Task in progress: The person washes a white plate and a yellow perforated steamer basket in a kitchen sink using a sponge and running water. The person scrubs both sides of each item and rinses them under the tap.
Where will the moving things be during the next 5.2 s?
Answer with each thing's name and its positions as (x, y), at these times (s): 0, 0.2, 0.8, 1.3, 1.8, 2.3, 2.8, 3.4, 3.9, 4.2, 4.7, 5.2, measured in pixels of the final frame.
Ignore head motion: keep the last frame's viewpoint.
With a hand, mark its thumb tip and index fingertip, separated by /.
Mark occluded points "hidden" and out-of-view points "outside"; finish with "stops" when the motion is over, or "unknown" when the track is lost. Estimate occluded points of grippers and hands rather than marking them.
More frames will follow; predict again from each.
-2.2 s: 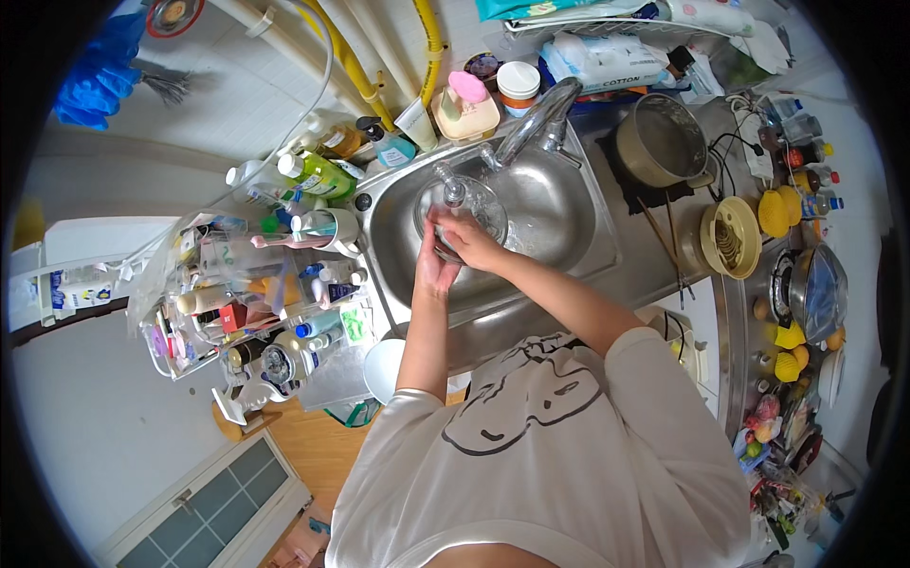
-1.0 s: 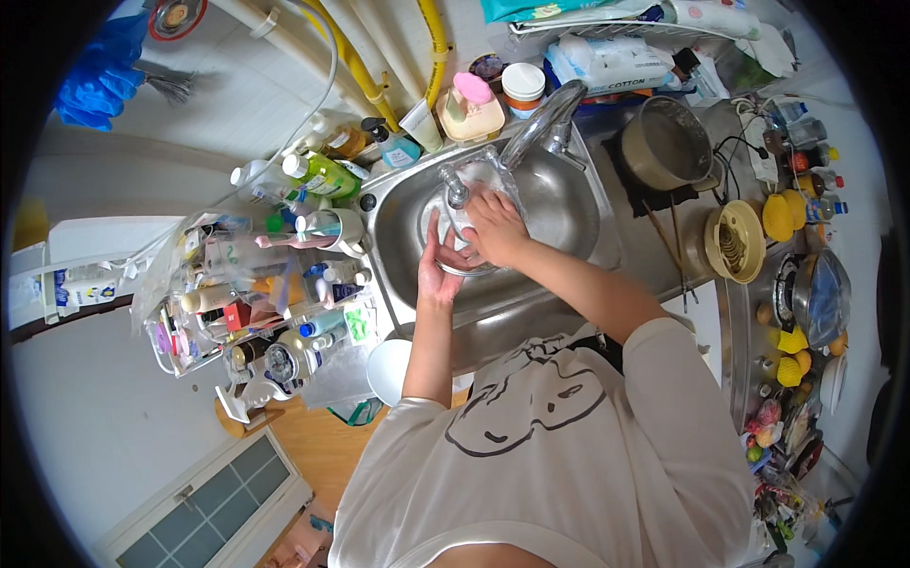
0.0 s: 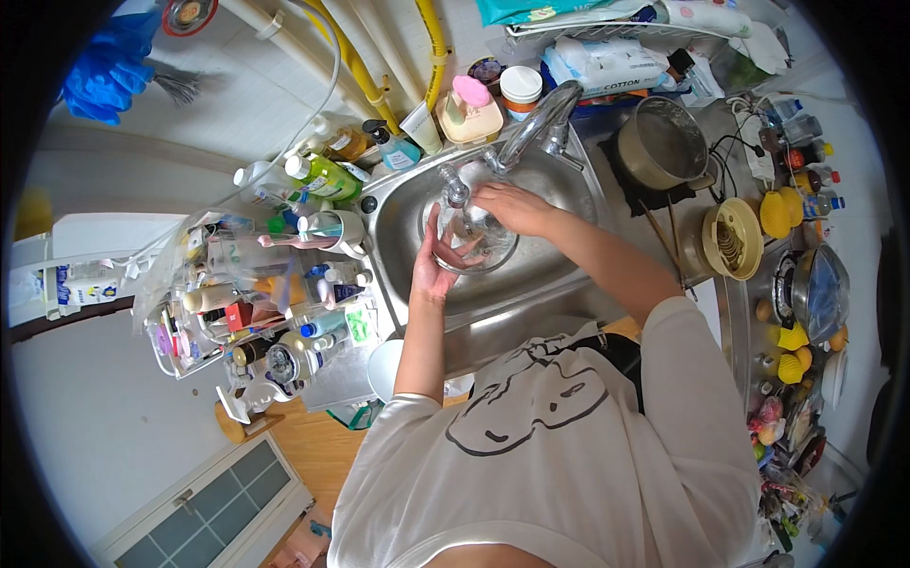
glass pot lid with brown knob: (473, 230) (461, 225) (472, 224) (459, 229) (462, 236) (457, 238) (473, 233) (469, 239) (487, 257) (474, 235) (465, 228) (473, 237)
white dishcloth: (479, 189) (482, 210) (452, 207) (466, 230) (472, 228) (462, 237) (441, 262) (503, 259) (470, 212) (493, 189) (489, 203) (483, 223)
left hand: (426, 227)/(438, 206) (417, 227)/(427, 208) (453, 234)/(453, 217) (473, 257)/(448, 217) (460, 272)/(450, 224) (466, 267)/(444, 229) (418, 259)/(439, 227) (424, 236)/(437, 221) (450, 250)/(460, 233) (447, 248)/(444, 219) (430, 228)/(434, 216) (438, 235)/(442, 225)
right hand: (494, 209)/(477, 204) (494, 235)/(480, 228) (456, 195)/(452, 191) (450, 209)/(452, 201) (466, 189)/(462, 192) (446, 213)/(454, 210) (440, 266)/(437, 242) (504, 269)/(495, 268) (482, 235)/(473, 232) (483, 231)/(471, 209) (483, 230)/(465, 212) (476, 197)/(483, 196)

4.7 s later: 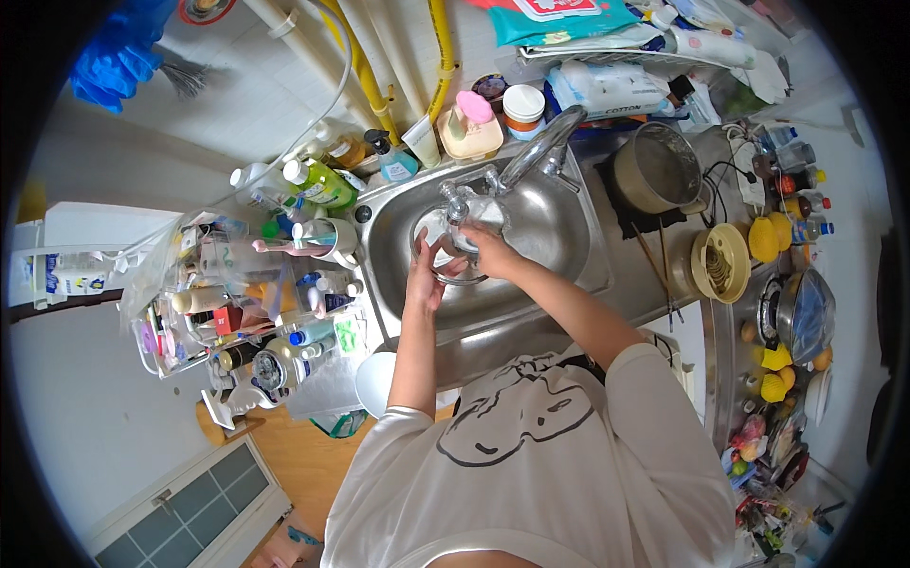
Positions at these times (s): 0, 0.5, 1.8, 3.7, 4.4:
white dishcloth: (482, 220) (475, 240) (459, 268) (460, 235) (502, 206)
left hand: (423, 243)/(427, 230) (430, 250)/(435, 240) (421, 246)/(442, 244) (449, 243)/(437, 226) (415, 236)/(427, 234)
right hand: (475, 247)/(458, 228) (470, 214)/(476, 213) (452, 285)/(436, 274) (459, 238)/(455, 229) (495, 210)/(492, 205)

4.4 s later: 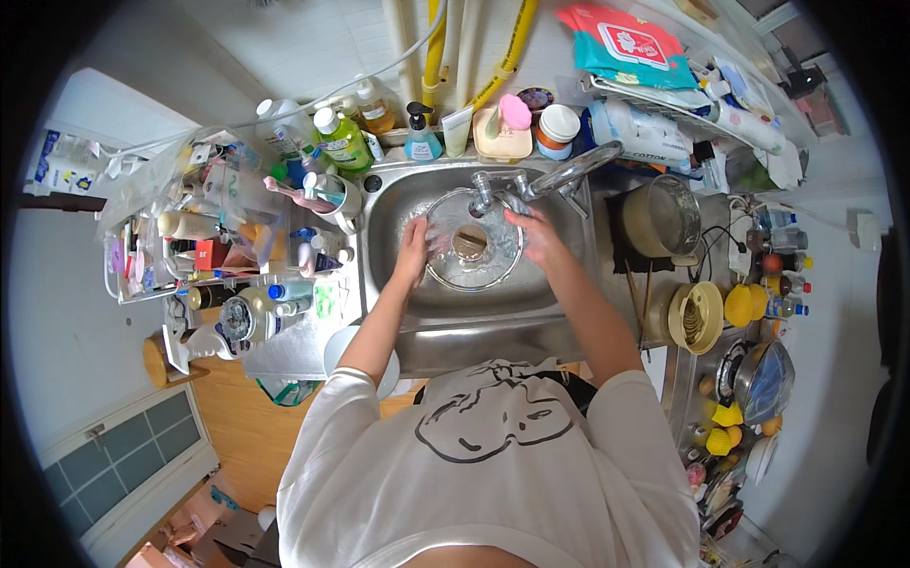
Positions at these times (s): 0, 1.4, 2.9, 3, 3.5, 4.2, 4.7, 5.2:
glass pot lid with brown knob: (471, 240) (454, 239) (457, 244) (444, 243) (423, 227) (412, 261) (435, 280) (430, 281)
white dishcloth: (513, 212) (485, 242) (486, 242) (474, 246) (481, 244) (472, 212) (483, 218) (483, 206)
left hand: (421, 217)/(431, 220) (405, 212)/(417, 234) (399, 223)/(414, 240) (386, 226)/(404, 240) (395, 232)/(408, 242) (382, 251)/(391, 254) (416, 277)/(425, 271) (396, 288)/(404, 284)
right hand: (506, 214)/(503, 208) (486, 191)/(483, 204) (479, 204)/(470, 213) (479, 204)/(471, 214) (498, 223)/(486, 229) (504, 187)/(466, 198) (477, 190)/(476, 193) (459, 213)/(459, 202)

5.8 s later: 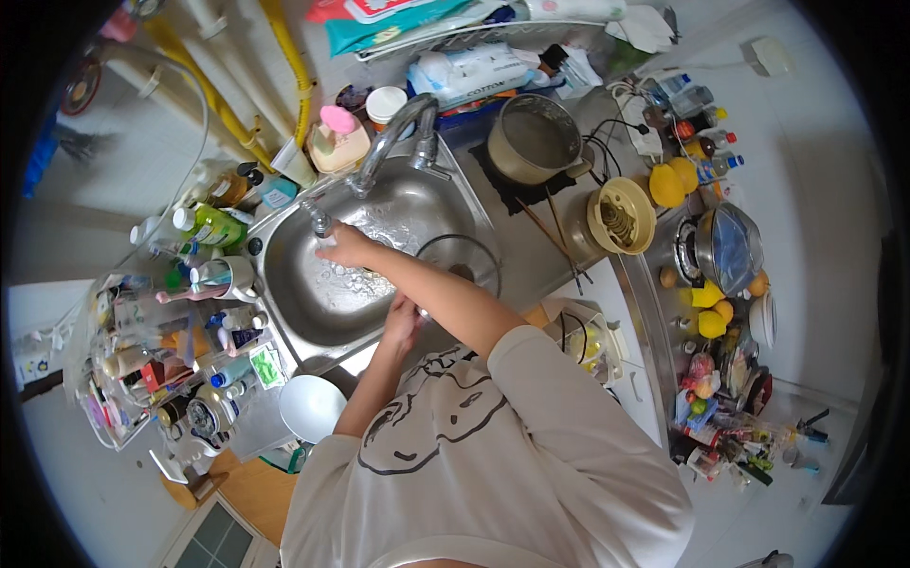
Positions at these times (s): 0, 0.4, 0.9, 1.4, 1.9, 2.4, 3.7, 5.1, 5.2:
glass pot lid with brown knob: (458, 271) (511, 272) (519, 271) (511, 264) stops
white dishcloth: (327, 239) (334, 236) (355, 224) (354, 246) (367, 241) (352, 223) (357, 253) (328, 246) (337, 262)
white bowl with red flower pattern: (313, 408) (313, 408) (313, 408) (317, 405) (325, 379) (350, 237) (356, 245) (350, 250) (343, 247)
left hand: (413, 291)/(421, 285) (475, 264)/(482, 261) (498, 284)/(477, 272) (304, 428)/(274, 424) (318, 407)/(312, 398) (340, 256)/(328, 258) (333, 276)/(322, 252) (360, 300)/(360, 255) (379, 294)/(367, 248)
right hand: (317, 255)/(321, 232) (324, 250)/(332, 229) (338, 221)/(342, 220) (350, 219)/(344, 232) (359, 220)/(352, 231) (338, 228)/(345, 209) (371, 218)/(367, 219) (363, 214)/(354, 235) (361, 214)/(354, 233)

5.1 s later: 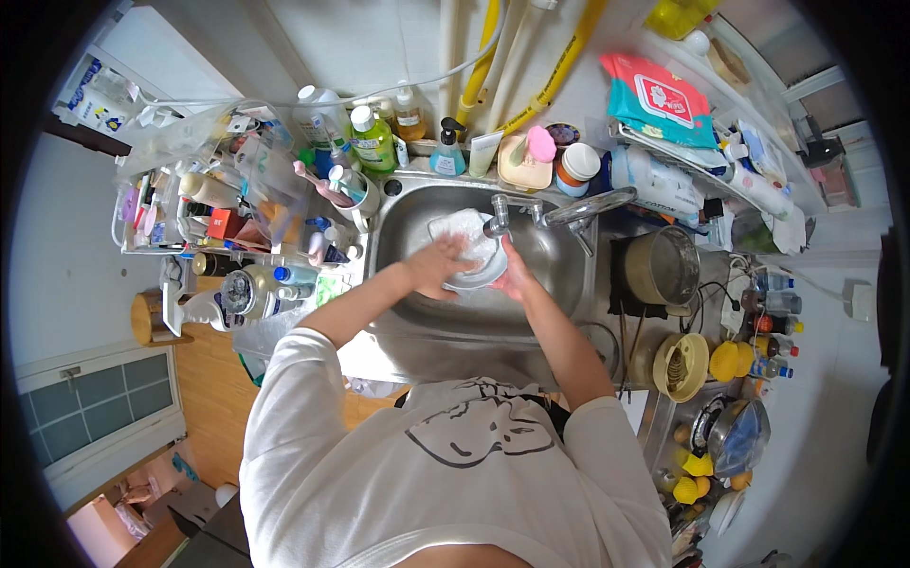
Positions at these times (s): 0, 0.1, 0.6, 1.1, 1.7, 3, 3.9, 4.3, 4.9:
white dishcloth: (461, 236) (459, 254) (463, 246) (470, 262) (466, 252) (459, 254) (476, 246) (493, 255) (456, 245)
white bowl with red flower pattern: (472, 251) (467, 244) (481, 253) (483, 256) (475, 250) (469, 244) (456, 231) (470, 239) (445, 245)
left hand: (455, 298)/(483, 262) (474, 305)/(490, 261) (443, 296)/(474, 275) (467, 305)/(487, 282) (467, 291)/(485, 276) (448, 240)/(452, 239) (436, 247)/(431, 223) (459, 274)/(460, 249) (450, 236)/(447, 250)
right hand: (508, 232)/(482, 241) (505, 230)/(482, 239) (517, 232)/(492, 243) (518, 238)/(491, 249) (503, 245)/(483, 250) (449, 252)/(440, 240) (470, 249)/(470, 244) (492, 252)/(495, 252) (457, 252)/(465, 228)

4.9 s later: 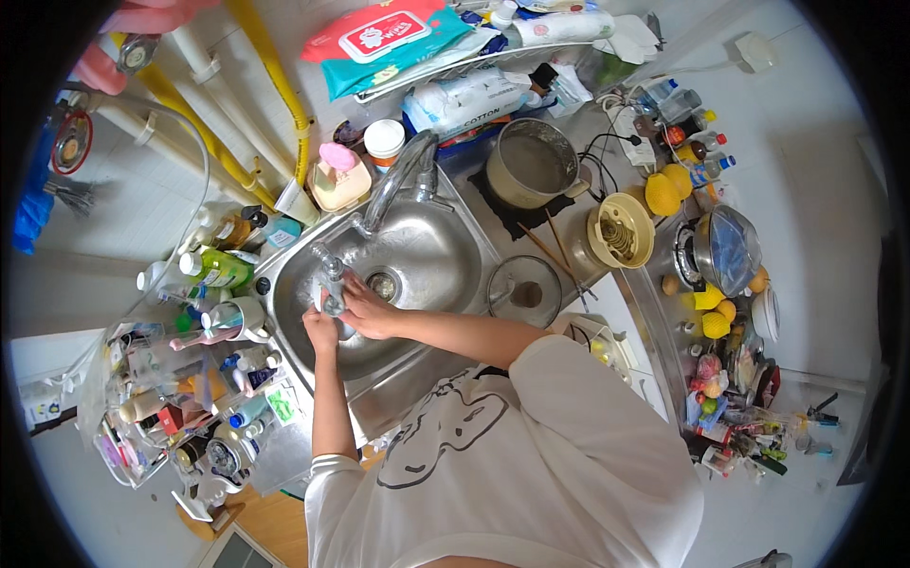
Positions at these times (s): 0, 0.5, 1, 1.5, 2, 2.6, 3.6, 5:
white dishcloth: (337, 295) (343, 294) (369, 271) (318, 287) hidden hidden hidden hidden
white bowl with red flower pattern: (331, 301) (339, 305) (353, 293) (339, 301) (363, 286) (374, 305) (347, 281) (381, 286)
left hand: (328, 292)/(337, 302) (325, 282)/(343, 305) (310, 280)/(334, 284) (308, 283)/(330, 276) (315, 282)/(336, 271) (361, 260)/(365, 258) (314, 286)/(330, 273) (362, 268)/(354, 249)
right hand: (342, 300)/(334, 275) (345, 292)/(345, 263) (351, 256)/(349, 256) (347, 312)/(322, 290) (372, 251)/(362, 260) (356, 283)/(356, 283) (365, 294)/(362, 263) (378, 246)/(373, 247)

